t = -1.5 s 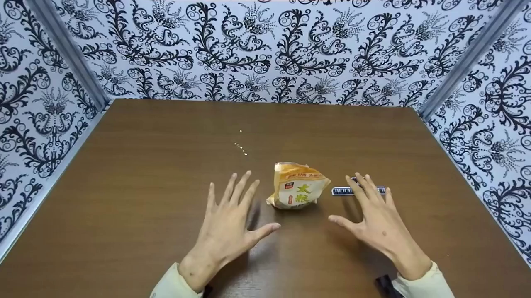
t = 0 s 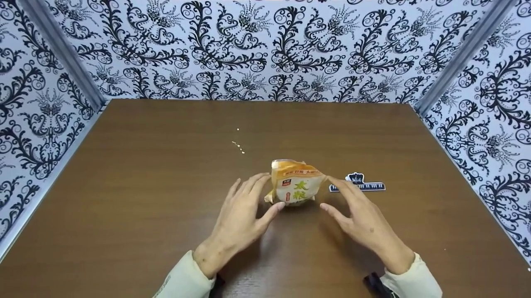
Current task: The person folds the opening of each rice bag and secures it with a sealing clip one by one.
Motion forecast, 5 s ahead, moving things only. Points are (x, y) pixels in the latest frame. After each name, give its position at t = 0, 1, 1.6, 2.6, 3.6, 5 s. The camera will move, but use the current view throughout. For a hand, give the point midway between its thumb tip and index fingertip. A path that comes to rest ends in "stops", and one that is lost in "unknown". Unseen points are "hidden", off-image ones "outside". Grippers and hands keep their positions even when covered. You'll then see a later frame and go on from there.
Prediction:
left hand: (278, 191) (281, 185) (282, 187) (281, 189) (281, 188) (306, 180)
right hand: (326, 194) (323, 189) (321, 186) (318, 184) stops

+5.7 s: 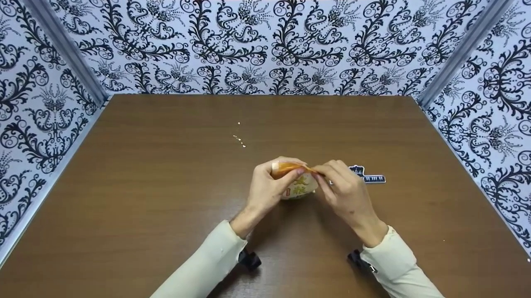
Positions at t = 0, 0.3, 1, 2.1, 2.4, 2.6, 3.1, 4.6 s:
left hand: (307, 169) (306, 169) (304, 167) stops
right hand: (315, 174) (315, 175) (318, 177) (311, 171) (310, 169) (309, 168) (304, 169) (304, 168)

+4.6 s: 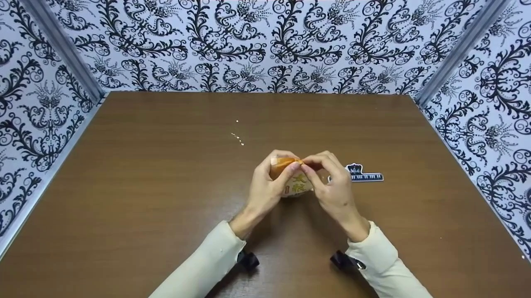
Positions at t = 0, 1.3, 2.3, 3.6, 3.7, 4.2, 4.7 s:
right hand: (303, 167) (304, 168) (308, 172) (311, 174) stops

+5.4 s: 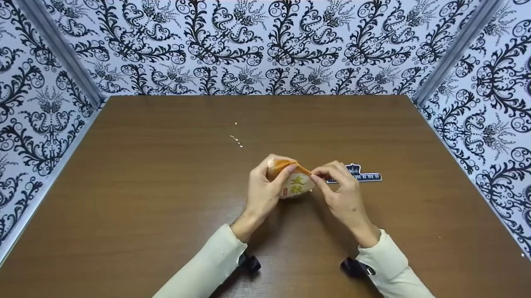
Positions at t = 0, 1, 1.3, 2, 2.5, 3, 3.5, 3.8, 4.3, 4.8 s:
right hand: (313, 178) (315, 179) (316, 179) (317, 179) (318, 180) (319, 181) (320, 180) (320, 181) (321, 181) (328, 178)

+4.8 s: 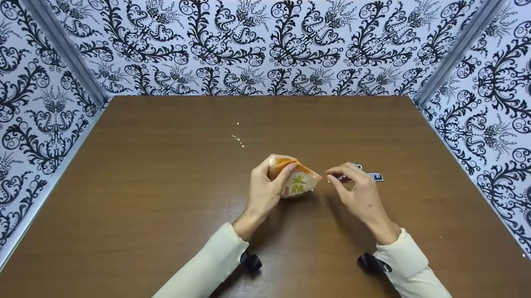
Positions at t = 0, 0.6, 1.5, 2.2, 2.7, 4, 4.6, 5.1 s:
piano-patterned sealing clip: (357, 175) (357, 175) (354, 176) (353, 177) (351, 180) (350, 182) (351, 185) (356, 180)
right hand: (329, 178) (345, 174) (353, 175) (354, 174) (355, 176) (355, 178) (356, 182) (362, 176)

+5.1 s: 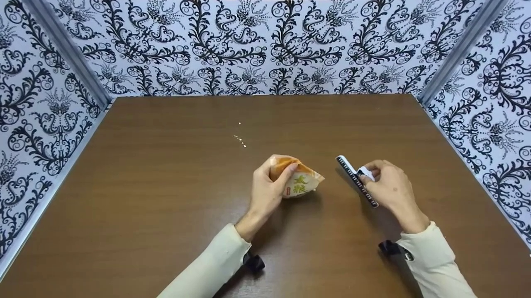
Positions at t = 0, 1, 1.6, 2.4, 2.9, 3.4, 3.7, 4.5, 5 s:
piano-patterned sealing clip: (358, 180) (357, 168) (350, 171) (345, 176) (343, 182) (344, 187) stops
right hand: (365, 176) (365, 172) (361, 175) (355, 182) (353, 186) (353, 190) stops

